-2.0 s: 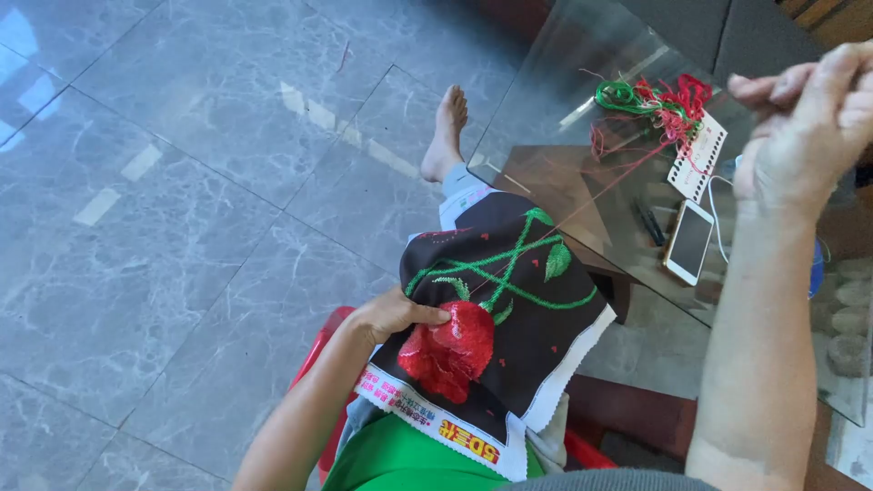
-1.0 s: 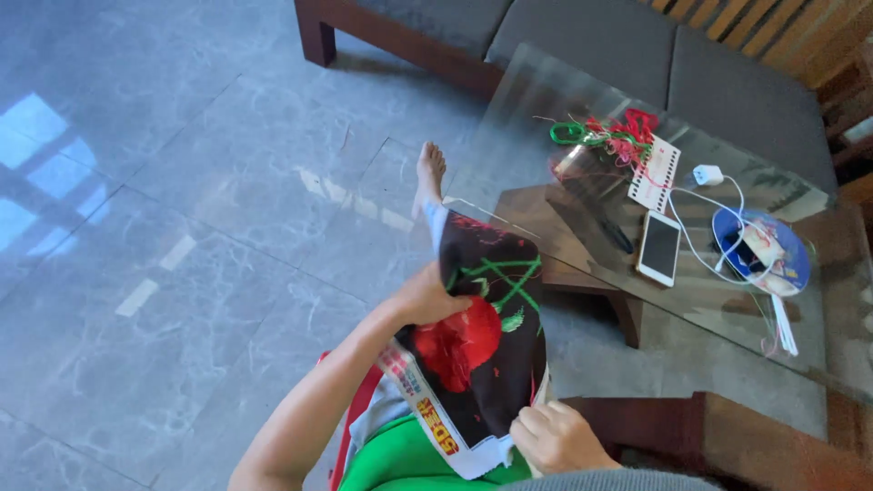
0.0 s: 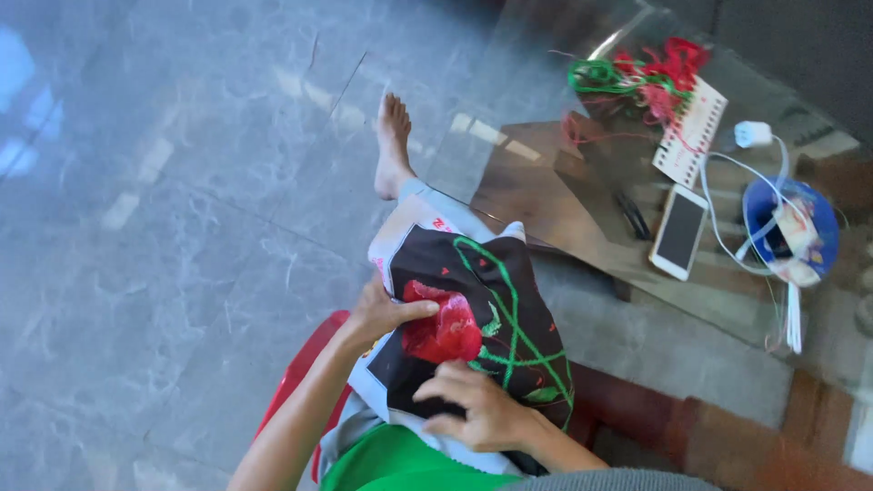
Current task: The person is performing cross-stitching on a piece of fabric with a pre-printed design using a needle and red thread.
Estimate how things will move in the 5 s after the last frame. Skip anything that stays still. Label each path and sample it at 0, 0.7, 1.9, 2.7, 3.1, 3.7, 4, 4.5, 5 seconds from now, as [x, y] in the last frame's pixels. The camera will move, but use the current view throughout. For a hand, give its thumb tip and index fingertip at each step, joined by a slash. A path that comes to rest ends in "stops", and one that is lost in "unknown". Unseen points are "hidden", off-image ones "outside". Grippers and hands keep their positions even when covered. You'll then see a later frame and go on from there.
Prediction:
black cross-stitch fabric with rose design: [467, 321] [445, 311] [496, 377] [488, 345] [509, 351] stops
needle with red thread: hidden [471, 287] [534, 380] [541, 306] [555, 338] [561, 362] [527, 382] [527, 373] [529, 372]
left hand: [439, 307]/[423, 267] [463, 326]/[452, 301] [486, 398]/[490, 385] [434, 335]/[442, 331] [484, 380]/[480, 374] [476, 371]/[485, 356] [478, 375]/[486, 364] stops
right hand: [420, 427]/[419, 398] [469, 287]/[478, 279] [487, 421]/[541, 391] [524, 336]/[549, 298] [502, 375]/[553, 341] [551, 399]/[573, 378] [526, 400]/[521, 387] [506, 393]/[500, 377] [505, 393]/[500, 376]

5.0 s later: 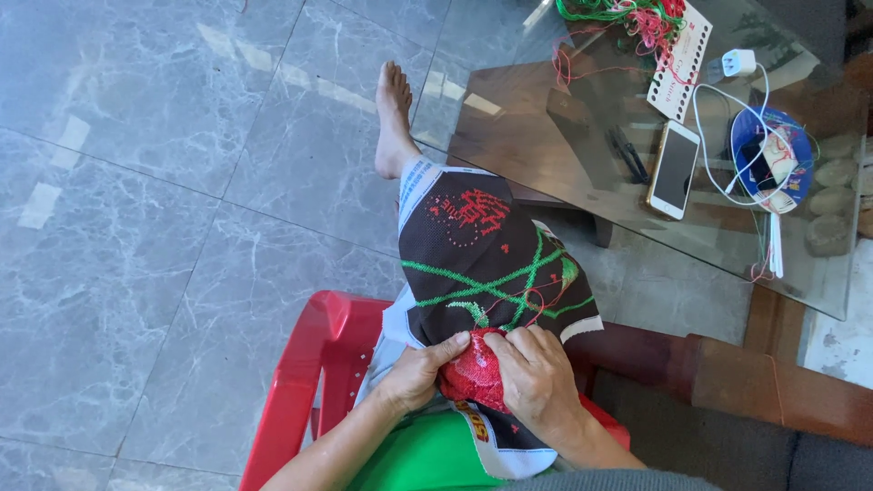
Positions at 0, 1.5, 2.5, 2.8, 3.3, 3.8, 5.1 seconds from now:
black cross-stitch fabric with rose design: [488, 300] [486, 298] [487, 298] [481, 295] [475, 289] [478, 288] [459, 308]
needle with red thread: [518, 321] [513, 318] [507, 317] [477, 334] [472, 326] [472, 324] [533, 309]
left hand: [467, 336]/[472, 321] [467, 335]/[470, 309] [466, 333]/[472, 314] [460, 325]/[466, 309] [457, 322]/[464, 308] [455, 323]/[460, 297] [446, 342]/[441, 301]
right hand: [497, 347]/[489, 331] [503, 349]/[487, 331] [501, 344]/[487, 330] [490, 338]/[482, 331] [490, 330]/[479, 321] [490, 328]/[479, 321] [560, 302]/[558, 296]

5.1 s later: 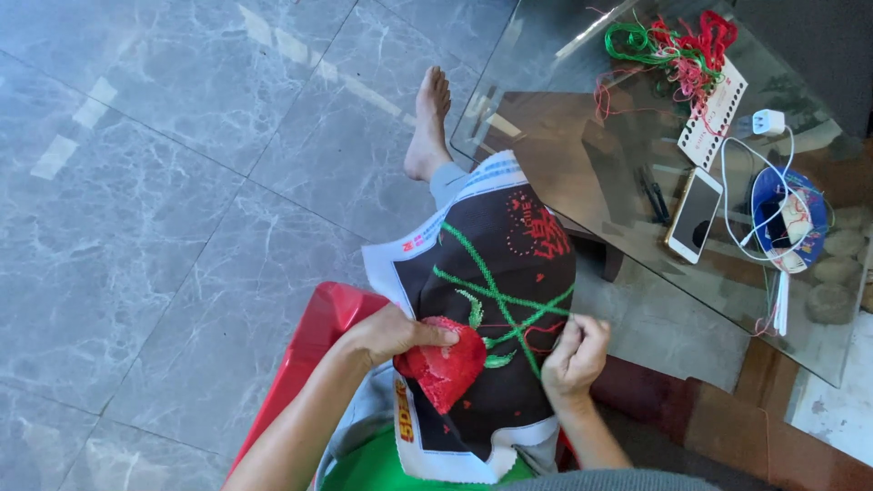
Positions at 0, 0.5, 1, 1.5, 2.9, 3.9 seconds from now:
needle with red thread: [548, 327] [519, 356] [474, 348] [471, 342] [471, 346] [474, 353]
left hand: [464, 345]/[462, 305] [461, 344]/[465, 295] [462, 344]/[465, 304] [464, 344]/[471, 306] [464, 348]/[473, 307] [464, 353]/[479, 318]
right hand: [576, 324]/[574, 318] [538, 365]/[540, 357] [489, 357]/[482, 345] [487, 346]/[479, 338] [492, 350]/[481, 344] [475, 358]/[480, 354]

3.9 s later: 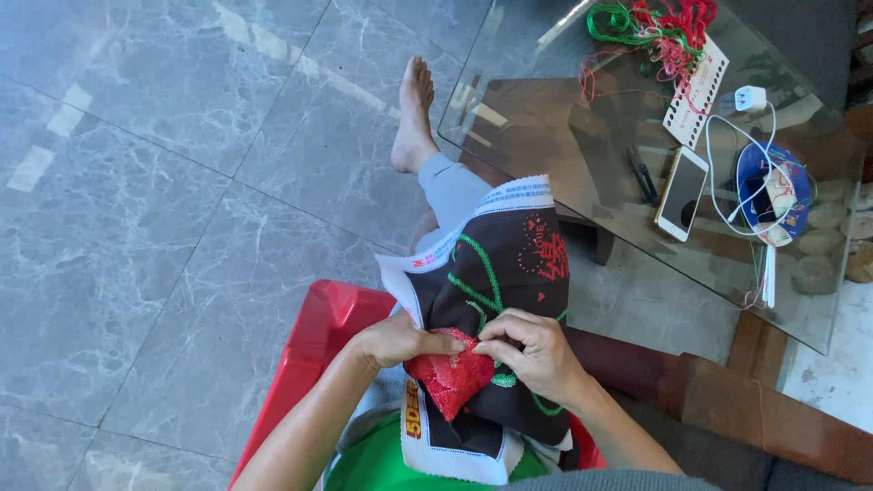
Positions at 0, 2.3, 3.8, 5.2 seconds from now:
left hand: [464, 344]/[477, 309] [468, 356]/[471, 321] [464, 351]/[472, 319] [466, 352]/[468, 329]

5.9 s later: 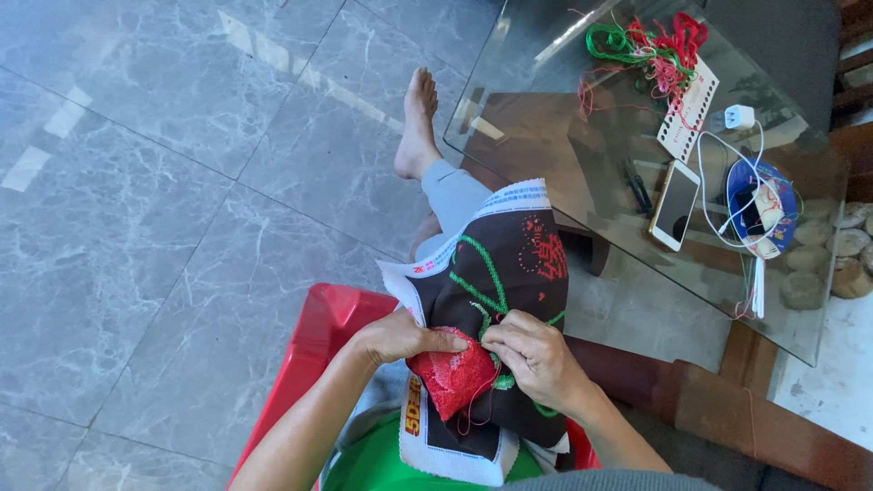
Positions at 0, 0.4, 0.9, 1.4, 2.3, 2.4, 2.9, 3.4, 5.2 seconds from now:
black cross-stitch fabric with rose design: [484, 316] [484, 317] [484, 319] [484, 319] [487, 321] [487, 322] [490, 320] [489, 322] [498, 330]
needle with red thread: [482, 345] [480, 345] [482, 346] [484, 347] [484, 349] [481, 347] [465, 340] [466, 341] hidden
left hand: [466, 340]/[469, 314] [467, 343]/[475, 311] [468, 342]/[477, 308] [466, 344]/[479, 311] [468, 347]/[482, 319] [469, 346]/[483, 321] [464, 338]/[477, 321] [464, 335]/[476, 316] [484, 325]/[465, 312]
right hand: [488, 345]/[482, 342] [487, 344]/[481, 345] [487, 348]/[481, 345] [494, 347]/[484, 341] [497, 350]/[487, 345] [492, 347]/[484, 341] [467, 354]/[460, 343] [470, 347]/[466, 340] unknown

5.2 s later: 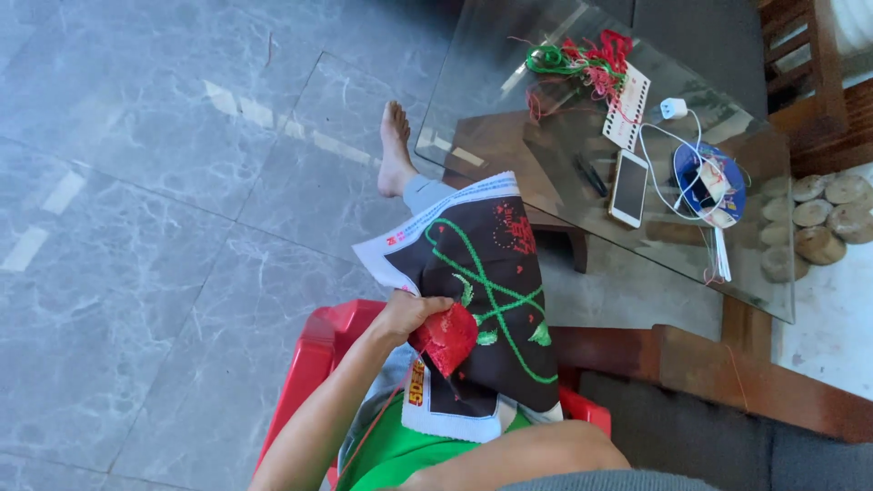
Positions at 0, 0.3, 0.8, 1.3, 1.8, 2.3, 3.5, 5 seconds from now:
needle with red thread: hidden hidden [484, 325] [492, 314] [598, 312] [460, 327] [464, 318] [462, 317]
left hand: [463, 298]/[447, 293] [462, 305]/[451, 292] [457, 326]/[453, 309] [455, 308]/[444, 299] [452, 319]/[453, 291] stops

